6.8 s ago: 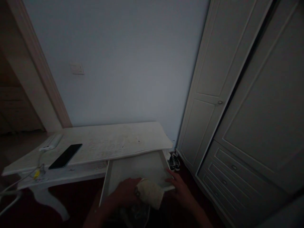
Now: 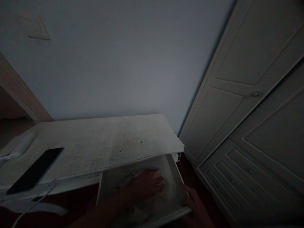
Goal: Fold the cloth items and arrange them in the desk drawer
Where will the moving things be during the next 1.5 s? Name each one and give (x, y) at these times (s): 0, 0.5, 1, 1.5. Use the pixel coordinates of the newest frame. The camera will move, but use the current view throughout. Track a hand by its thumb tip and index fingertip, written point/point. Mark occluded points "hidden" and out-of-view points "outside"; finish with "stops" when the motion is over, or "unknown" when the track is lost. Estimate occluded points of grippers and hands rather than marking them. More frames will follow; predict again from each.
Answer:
beige patterned cloth: (143, 196) (153, 186) (129, 195) (131, 204)
left hand: (157, 192)/(164, 188) (164, 176)/(168, 169) (137, 205)/(144, 179) (130, 209)/(147, 199)
right hand: (179, 213)/(178, 202) (179, 212)/(181, 206) (176, 212)/(176, 197) (177, 216)/(177, 194)

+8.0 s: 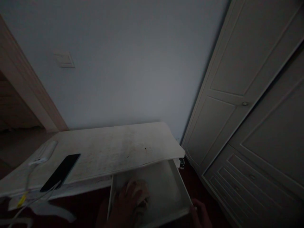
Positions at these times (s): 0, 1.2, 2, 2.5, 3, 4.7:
beige patterned cloth: (136, 200) (139, 200) (133, 197) (131, 194) hidden (141, 186)
left hand: (133, 217)/(142, 192) (135, 213)/(143, 190) (134, 199)/(138, 178) (138, 188)/(138, 170) unknown
right hand: (191, 202)/(190, 200) (190, 199)/(186, 197) (191, 197)/(186, 195) (190, 198)/(185, 196) (191, 197)/(186, 196) (190, 197)/(186, 199)

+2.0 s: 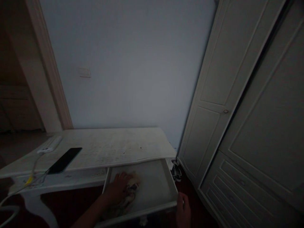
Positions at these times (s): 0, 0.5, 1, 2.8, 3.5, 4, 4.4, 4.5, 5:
beige patterned cloth: (125, 193) (124, 190) hidden (134, 183) (140, 191) (125, 188) (131, 182) (135, 181) (154, 192)
left hand: (126, 194)/(132, 176) (131, 184)/(132, 168) unknown

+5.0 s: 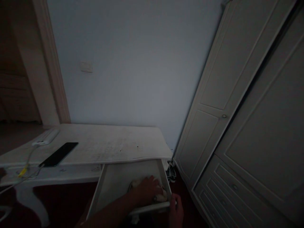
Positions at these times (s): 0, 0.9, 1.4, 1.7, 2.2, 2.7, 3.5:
beige patterned cloth: (148, 193) (122, 190) (120, 186) (122, 185) (139, 187) (125, 197) (120, 196)
left hand: (156, 203)/(162, 194) (121, 196)/(134, 182) (125, 180)/(131, 165) (129, 177)/(133, 163) (143, 188)/(147, 171) (125, 208)/(137, 193) (111, 209)/(130, 185)

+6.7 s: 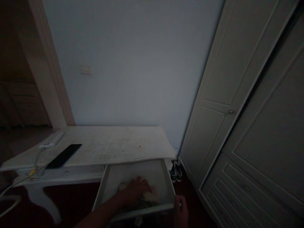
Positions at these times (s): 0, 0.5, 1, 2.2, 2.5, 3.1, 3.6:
beige patterned cloth: (139, 196) (119, 194) hidden (124, 197) (126, 196) (121, 185) (141, 180)
left hand: (142, 208)/(151, 193) (119, 194)/(132, 177) unknown

